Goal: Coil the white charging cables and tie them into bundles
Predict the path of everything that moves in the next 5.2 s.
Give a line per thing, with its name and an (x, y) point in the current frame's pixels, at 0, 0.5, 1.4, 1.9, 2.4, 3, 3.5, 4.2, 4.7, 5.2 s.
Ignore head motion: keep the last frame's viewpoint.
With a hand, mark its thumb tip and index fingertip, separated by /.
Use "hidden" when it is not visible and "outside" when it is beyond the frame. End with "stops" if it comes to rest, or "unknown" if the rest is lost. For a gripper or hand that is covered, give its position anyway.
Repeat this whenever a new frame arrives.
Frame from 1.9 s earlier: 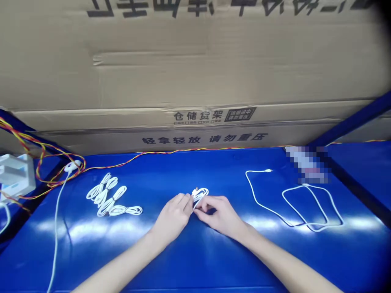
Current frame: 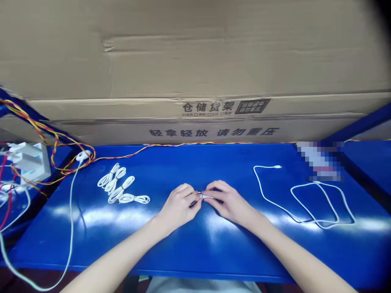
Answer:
white charging cable: (201, 196) (200, 195) (199, 195) (202, 197) (204, 197) (206, 196) (171, 194) (152, 189) (138, 184) (138, 184)
white charging cable: (309, 203) (309, 203) (309, 203) (309, 203) (309, 203) (309, 203) (309, 203) (303, 204) (271, 200) (258, 198)
left hand: (201, 198)/(202, 202) (199, 192)/(200, 190) (199, 188)/(203, 190) (200, 191)/(203, 194) (204, 199)/(204, 198) (205, 198)/(205, 198) (171, 197)/(170, 196) (170, 187)/(169, 180) (192, 198)/(196, 194) (190, 199)/(192, 202)
right hand: (207, 199)/(198, 195) (207, 200)/(198, 198) (209, 200)/(198, 196) (208, 198)/(201, 195) (207, 200)/(201, 194) (207, 197)/(201, 187) (217, 204)/(210, 183) (245, 202)/(239, 202) (207, 200)/(204, 192) (252, 209)/(247, 206)

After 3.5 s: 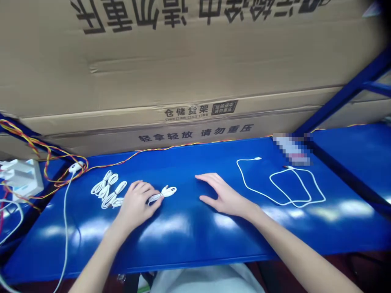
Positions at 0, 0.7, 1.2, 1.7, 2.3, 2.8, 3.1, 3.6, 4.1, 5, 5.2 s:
white charging cable: (162, 194) (144, 190) (131, 188) stops
white charging cable: (286, 186) (276, 188) (248, 187) (239, 187) (218, 183) (209, 185) (209, 184) (206, 189) (202, 194) (200, 193) (199, 194)
left hand: (162, 196)/(161, 196) (160, 187)/(159, 180) (181, 194)/(185, 191) (180, 195)/(182, 198) (184, 201)/(188, 202) (184, 202)/(187, 200) (184, 202)/(188, 197) (185, 201)/(188, 200) (189, 203)/(193, 200) (190, 203)/(194, 198) (191, 203)/(189, 196)
right hand: (203, 197)/(195, 178) (229, 192)/(224, 194) (195, 195)/(192, 188) (235, 198)/(231, 196) (200, 184)/(194, 180) (195, 200)/(189, 193) (196, 198)/(189, 199) (220, 180)/(217, 175) (203, 180)/(196, 173) (194, 208)/(190, 176) (195, 207)/(191, 179)

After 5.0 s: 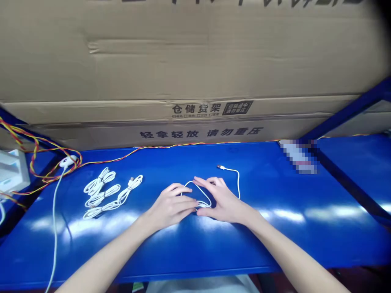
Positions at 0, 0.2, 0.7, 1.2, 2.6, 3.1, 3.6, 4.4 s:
white charging cable: (205, 198) (203, 198) (203, 199) (201, 197) (206, 184) (199, 173) (198, 188) (203, 192)
left hand: (194, 209)/(198, 204) (194, 208)/(192, 200) (195, 206)/(193, 199) (193, 205)/(188, 202) (177, 195)/(177, 197) (162, 186)/(160, 189) (183, 204)/(184, 205) (185, 206)/(189, 205)
right hand: (198, 214)/(194, 179) (199, 213)/(195, 182) (208, 193)/(203, 180) (215, 185)/(211, 177) (265, 172)/(272, 170) (259, 169)/(269, 157) (209, 184)/(202, 178) (209, 185)/(210, 169)

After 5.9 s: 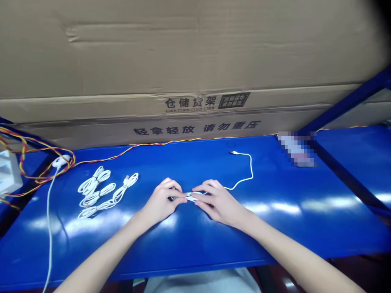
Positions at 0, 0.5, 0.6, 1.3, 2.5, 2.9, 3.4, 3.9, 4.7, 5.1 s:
white charging cable: (194, 196) (193, 196) (197, 196) (196, 199) (198, 201) (197, 202) (197, 196) (198, 190) (204, 175) (195, 183)
left hand: (188, 199)/(189, 199) (188, 202)/(192, 203) (188, 203)/(192, 205) (191, 208)/(194, 210) (187, 206)/(192, 208) (187, 206)/(192, 208) (193, 202)/(198, 202) (201, 194)/(201, 188) (194, 190)/(199, 177) (192, 188)/(192, 184)
right hand: (197, 202)/(189, 197) (207, 207)/(194, 197) (224, 197)/(213, 186) (201, 186)/(192, 181) (217, 184)/(214, 179) (204, 191)/(199, 177) (199, 203)/(193, 182) (205, 197)/(200, 196) (207, 175)/(204, 179) (200, 178)/(194, 176)

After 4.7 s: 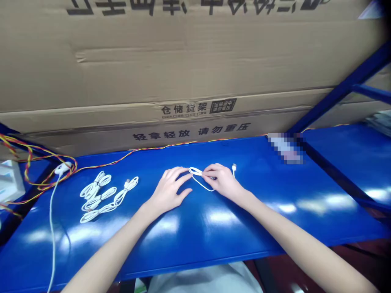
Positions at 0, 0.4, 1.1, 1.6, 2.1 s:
white charging cable: (200, 175) (192, 183) (187, 186) (180, 188) (182, 190)
left hand: (192, 190)/(195, 177) (189, 187)/(190, 185) (189, 186)/(190, 184) (173, 193)/(184, 181) (185, 193)/(186, 185)
right hand: (203, 175)/(200, 179) (196, 178)/(190, 176) (187, 177)/(183, 176) (193, 188)/(183, 187) (191, 188)/(184, 191)

